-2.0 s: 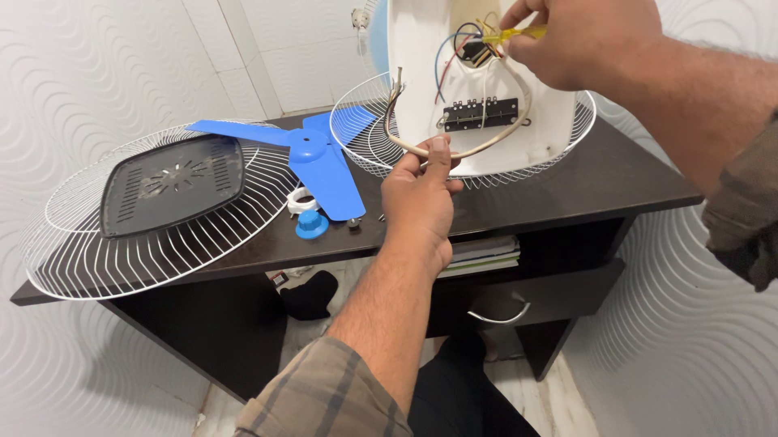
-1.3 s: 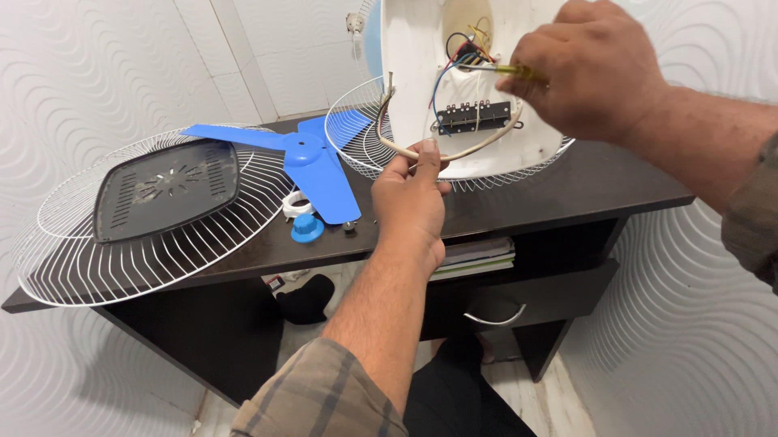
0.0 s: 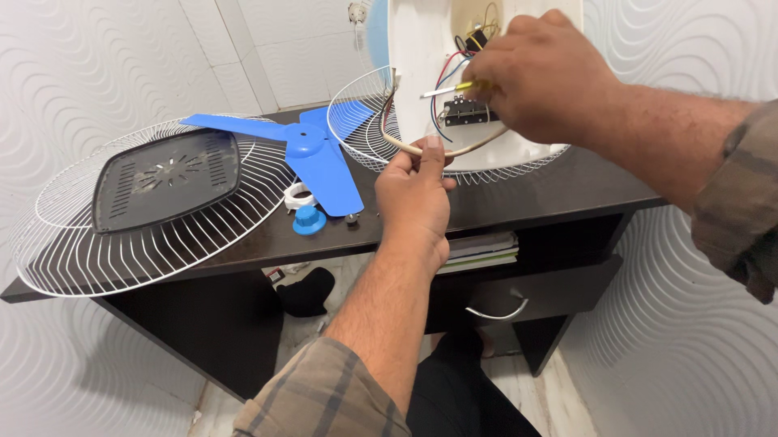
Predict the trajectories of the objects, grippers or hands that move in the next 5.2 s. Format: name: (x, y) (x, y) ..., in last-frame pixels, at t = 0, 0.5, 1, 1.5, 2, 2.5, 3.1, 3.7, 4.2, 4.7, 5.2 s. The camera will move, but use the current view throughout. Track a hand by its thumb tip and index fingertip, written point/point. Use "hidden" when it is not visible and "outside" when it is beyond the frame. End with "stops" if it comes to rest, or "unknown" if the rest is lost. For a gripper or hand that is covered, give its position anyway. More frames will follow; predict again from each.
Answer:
yellow-handled screwdriver: (462, 87) (453, 98) (462, 75) (466, 88) (541, 76) (537, 112) (525, 67) (553, 68) (559, 102) (559, 107) (573, 67)
white cable with coloured wires and capacitor: (464, 151) (464, 151) (465, 152) (464, 150) (477, 156) (488, 166) (485, 138) (512, 150) (525, 164) (535, 169) (535, 169)
left hand: (437, 138)/(445, 144) (439, 140)/(445, 144) (439, 139)/(447, 144) (436, 140)/(430, 136) (452, 147)/(448, 153) (463, 157)/(435, 163) (455, 141)/(438, 140) (475, 134)/(449, 96) (483, 137)/(446, 104) (486, 148)/(451, 112) (503, 103)/(454, 54)
right hand: (483, 95)/(482, 85) (464, 103)/(461, 89) (493, 84)/(493, 80) (483, 94)/(477, 82) (505, 101)/(556, 77) (509, 128)/(503, 142) (501, 77)/(497, 95) (531, 83)/(523, 101) (530, 116)/(559, 114) (529, 122)/(562, 117) (546, 73)/(566, 82)

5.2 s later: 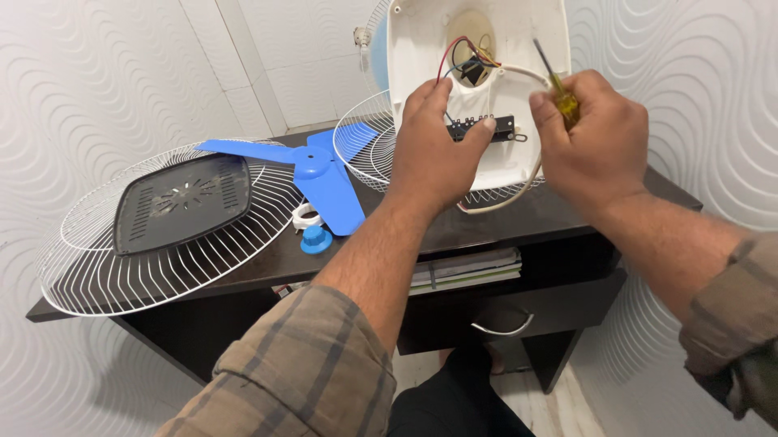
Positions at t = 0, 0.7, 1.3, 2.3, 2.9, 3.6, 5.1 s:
yellow-handled screwdriver: (557, 85) (482, 117) (463, 105) (471, 108) (498, 53) (524, 93) (535, 75)
white cable with coloured wires and capacitor: (529, 182) (523, 184) (535, 183) (539, 184) (534, 175) (531, 203) (546, 211)
left hand: (491, 121)/(444, 75) (451, 67)/(456, 72) (455, 68)/(436, 63) (416, 65)/(456, 94) (462, 100)/(470, 86) (441, 105)/(434, 120) (470, 126)/(488, 146)
right hand: (531, 92)/(551, 99) (483, 138)/(498, 125) (477, 120)/(499, 109) (475, 122)/(489, 116) (491, 79)/(512, 80) (489, 100)/(520, 117) (477, 98)/(517, 104)

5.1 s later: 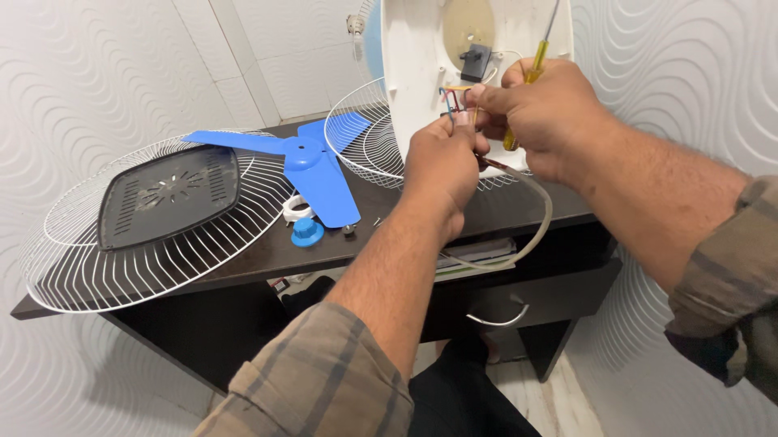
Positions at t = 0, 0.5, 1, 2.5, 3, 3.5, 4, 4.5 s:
yellow-handled screwdriver: (536, 63) (532, 68) (547, 63) (521, 69) (534, 79) (561, 59) (554, 60) (534, 89)
white cable with coloured wires and capacitor: (546, 204) (526, 208) (507, 217) (490, 223) (509, 220) (476, 230) (506, 223) (505, 220)
left hand: (468, 116)/(487, 137) (449, 99)/(481, 107) (470, 102)/(490, 137) (480, 101)/(488, 150) (458, 100)/(473, 134) (463, 115)/(457, 120) (443, 104)/(472, 132) (441, 101)/(475, 120)
right hand: (476, 87)/(518, 93) (472, 91)/(508, 96) (476, 79)/(520, 92) (482, 107)/(508, 106) (489, 116)/(518, 116) (499, 77)/(538, 76) (500, 54)/(523, 86) (491, 117)/(496, 117)

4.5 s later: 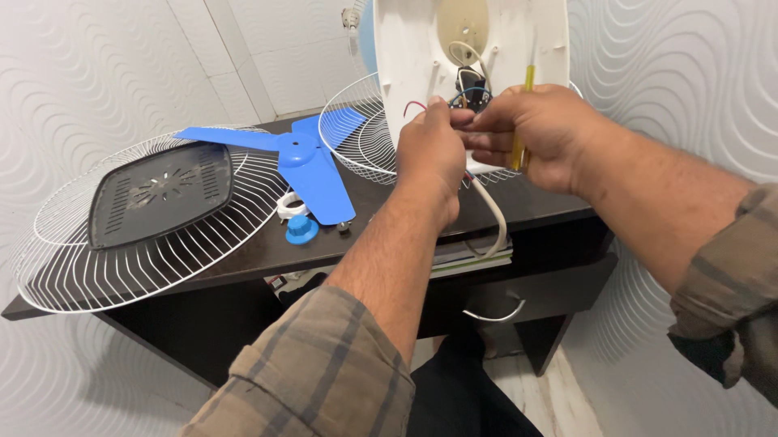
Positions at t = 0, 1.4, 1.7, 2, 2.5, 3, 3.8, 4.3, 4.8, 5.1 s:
yellow-handled screwdriver: (528, 87) (556, 65) (554, 64) (550, 65) (516, 105) (544, 71) (544, 82) (540, 105) (547, 117) (533, 131)
white cable with coloured wires and capacitor: (500, 218) (506, 218) (510, 221) (495, 221) (484, 226) (496, 229) (451, 259) (466, 259) (475, 275) (480, 291)
left hand: (436, 100)/(469, 119) (470, 111)/(473, 133) (489, 142)/(472, 149) (453, 121)/(456, 145) (436, 98)/(451, 123) (457, 110)/(467, 133) (479, 144)/(479, 150) (486, 144)/(486, 157) (473, 144)/(472, 153) (468, 131)/(476, 149)
right hand: (485, 115)/(490, 115) (494, 69)/(530, 77) (492, 72)/(529, 77) (486, 85)/(536, 87) (467, 130)/(506, 135) (481, 95)/(520, 98) (483, 115)/(525, 113) (481, 126)/(527, 127) (484, 125)/(524, 136) (496, 124)/(488, 135)

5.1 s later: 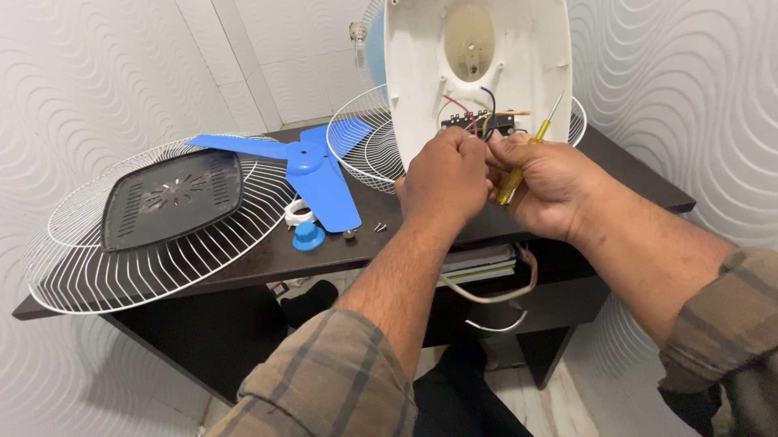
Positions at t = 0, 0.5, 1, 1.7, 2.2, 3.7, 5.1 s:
yellow-handled screwdriver: (535, 142) (560, 124) (548, 119) (540, 115) (556, 99) (548, 67) (533, 109)
white cable with coloured wires and capacitor: (481, 299) (471, 306) (453, 325) (442, 335) (433, 367) (487, 256) (510, 254)
left hand: (471, 141)/(479, 159) (484, 133)/(488, 157) (464, 121)/(474, 137) (473, 121)/(491, 145) (482, 122)/(487, 151) (467, 129)/(478, 144) (467, 127)/(481, 134)
right hand: (499, 134)/(491, 145) (500, 111)/(500, 117) (486, 124)/(532, 132) (490, 109)/(484, 110) (489, 103)/(517, 106) (489, 88)/(526, 98) (487, 105)/(481, 99)

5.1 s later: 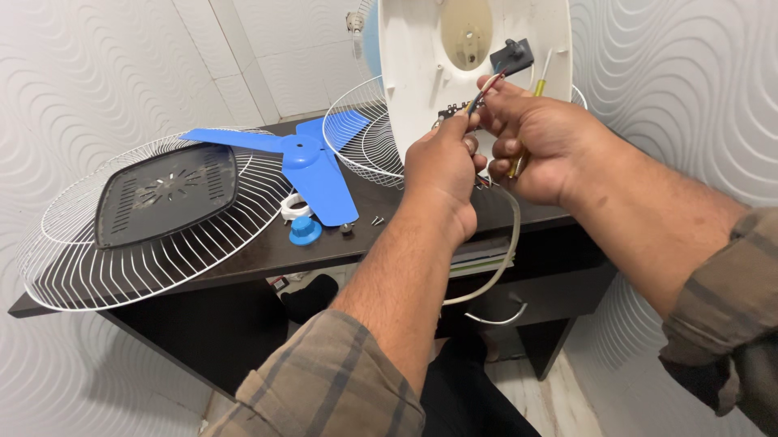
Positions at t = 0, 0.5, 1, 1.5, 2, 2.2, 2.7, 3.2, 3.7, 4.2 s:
yellow-handled screwdriver: (536, 97) (533, 101) (539, 76) (540, 70) (552, 74) (545, 69) (506, 133) (515, 123) (523, 90) (522, 83)
white cable with coloured wires and capacitor: (512, 248) (515, 246) (503, 241) (486, 238) (489, 235) (492, 235) (506, 253) (502, 244) (491, 235) (477, 137)
left hand: (468, 116)/(482, 123) (460, 113)/(476, 121) (474, 111)/(489, 133) (476, 107)/(474, 130) (487, 114)/(484, 135) (486, 115)/(483, 139) (447, 119)/(471, 139) (461, 125)/(480, 141) (483, 128)/(492, 159) (498, 138)/(479, 145)
right hand: (488, 93)/(482, 87) (490, 95)/(486, 103) (487, 85)/(488, 98) (495, 78)/(482, 87) (489, 79)/(493, 90) (482, 89)/(496, 90) (473, 147)/(461, 147) (481, 118)/(463, 117) (478, 111)/(481, 121) (479, 111)/(491, 116)

